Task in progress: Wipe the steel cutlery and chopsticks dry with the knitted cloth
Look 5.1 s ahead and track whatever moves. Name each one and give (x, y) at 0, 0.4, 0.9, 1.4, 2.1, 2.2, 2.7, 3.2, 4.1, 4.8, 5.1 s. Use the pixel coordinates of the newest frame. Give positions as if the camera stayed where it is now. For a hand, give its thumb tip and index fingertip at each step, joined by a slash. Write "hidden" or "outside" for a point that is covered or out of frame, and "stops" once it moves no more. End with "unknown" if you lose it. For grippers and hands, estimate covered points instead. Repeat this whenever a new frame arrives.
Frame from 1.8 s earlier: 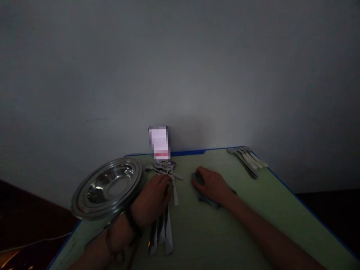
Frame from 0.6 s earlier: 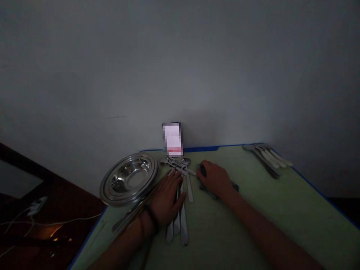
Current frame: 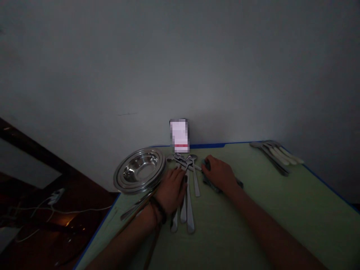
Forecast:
blue-green knitted cloth: (214, 184) (212, 183) (221, 172) (230, 162) (219, 155) (206, 150) (212, 155) (214, 165) (217, 161) (214, 162) (214, 155)
long steel spoon: (195, 175) (195, 175) (194, 163) (196, 171) (201, 172) (199, 172) (202, 174) (204, 178) (206, 176) (205, 177) (206, 172)
left hand: (185, 184)/(187, 173) (192, 176)/(189, 176) (197, 173)/(192, 178) (200, 172)/(197, 184) (202, 176)/(201, 185) (202, 176)/(200, 184) (203, 178)/(201, 186) (205, 182)/(203, 188) (208, 180)/(202, 191) (209, 184)/(202, 191) (207, 178)/(203, 187)

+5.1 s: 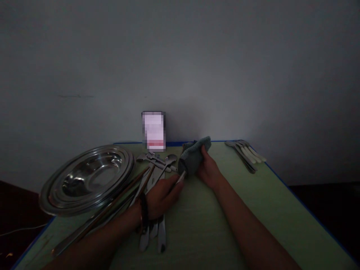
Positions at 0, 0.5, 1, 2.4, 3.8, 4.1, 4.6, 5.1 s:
blue-green knitted cloth: (192, 157) (198, 157) (203, 156) (202, 158) (194, 155) stops
left hand: (184, 184)/(179, 194) (181, 178)/(177, 192) (181, 178)/(177, 192) (183, 181)/(178, 193) (186, 188)/(178, 198) stops

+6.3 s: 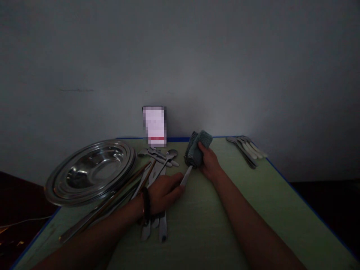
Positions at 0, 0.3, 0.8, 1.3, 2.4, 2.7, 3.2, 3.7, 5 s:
right hand: (198, 142)/(196, 142) (197, 141)/(195, 143) (195, 143)/(194, 143) (195, 150)/(195, 146) (196, 143)/(193, 146) (196, 143)/(192, 146) (199, 141)/(198, 145) (189, 147)/(187, 150) (204, 140)/(202, 141)

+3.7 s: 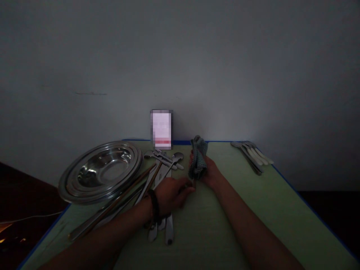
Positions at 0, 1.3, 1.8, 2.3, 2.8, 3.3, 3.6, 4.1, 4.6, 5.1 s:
blue-green knitted cloth: (197, 157) (206, 152) (208, 151) (212, 171) (207, 162) (205, 144) (200, 151) (210, 175) (229, 181) (216, 180)
long steel spoon: (192, 181) (197, 175) (197, 174) (208, 180) (224, 189) (208, 151) (202, 136) (192, 165) (201, 174) (190, 176)
left hand: (194, 189)/(191, 194) (190, 190)/(187, 196) (192, 184)/(190, 189) (183, 173)/(183, 180) (185, 177)/(184, 188) (190, 181)/(187, 190) (190, 181)/(187, 190) (186, 174)/(184, 176) (182, 172)/(187, 171) (182, 172)/(186, 172)
right hand: (195, 151)/(193, 153) (209, 144)/(207, 145) (209, 143)/(206, 147) (205, 170)/(204, 173) (200, 156)/(201, 162) (203, 141)/(197, 140) (199, 148)/(195, 149) (202, 175)/(202, 178) (217, 180)/(220, 182) (204, 178)/(212, 182)

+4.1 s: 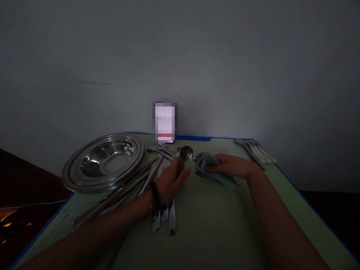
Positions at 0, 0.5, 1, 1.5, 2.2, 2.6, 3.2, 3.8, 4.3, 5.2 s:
blue-green knitted cloth: (213, 170) (231, 176) (218, 175) (215, 178) (228, 177) (238, 178) (216, 180) (204, 184) (227, 180) (237, 179)
long steel spoon: (195, 159) (203, 168) (193, 170) (190, 173) (200, 173) (209, 172) (191, 178) (197, 179) (202, 180) (208, 171)
left hand: (188, 168)/(186, 170) (185, 166)/(189, 165) (185, 165)/(188, 166) (186, 166)/(189, 166) (193, 177)/(192, 174) (196, 186)/(192, 172) (197, 190)/(191, 185) (195, 189)/(195, 184) (198, 190)/(190, 188) (197, 185)/(195, 166)
right hand: (205, 170)/(204, 173) (220, 175)/(222, 177) (207, 173)/(214, 177) (206, 176)/(210, 177) (216, 177)/(216, 175) (224, 175)/(222, 175) (206, 180)/(212, 181) (191, 184)/(199, 183) (213, 180)/(216, 182) (223, 175)/(221, 173)

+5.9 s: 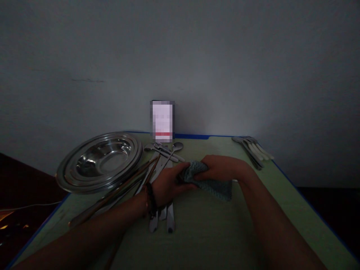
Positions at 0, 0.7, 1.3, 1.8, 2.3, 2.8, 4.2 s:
blue-green knitted cloth: (206, 183) (237, 173) (225, 178) (220, 182) (218, 185) (229, 179) hidden
long steel spoon: (208, 170) (209, 172) (197, 176) (191, 180) (192, 180) (201, 178) (203, 170)
left hand: (195, 188)/(192, 167) (196, 189)/(191, 169) (188, 170)/(185, 185) (187, 171)/(186, 189) (188, 171)/(183, 187) (188, 171)/(177, 188) (190, 175)/(188, 167)
right hand: (195, 179)/(201, 181) (224, 169)/(225, 173) (208, 176)/(214, 175) (203, 181)/(210, 180) (205, 188)/(207, 184) (212, 178)/(216, 179) unknown

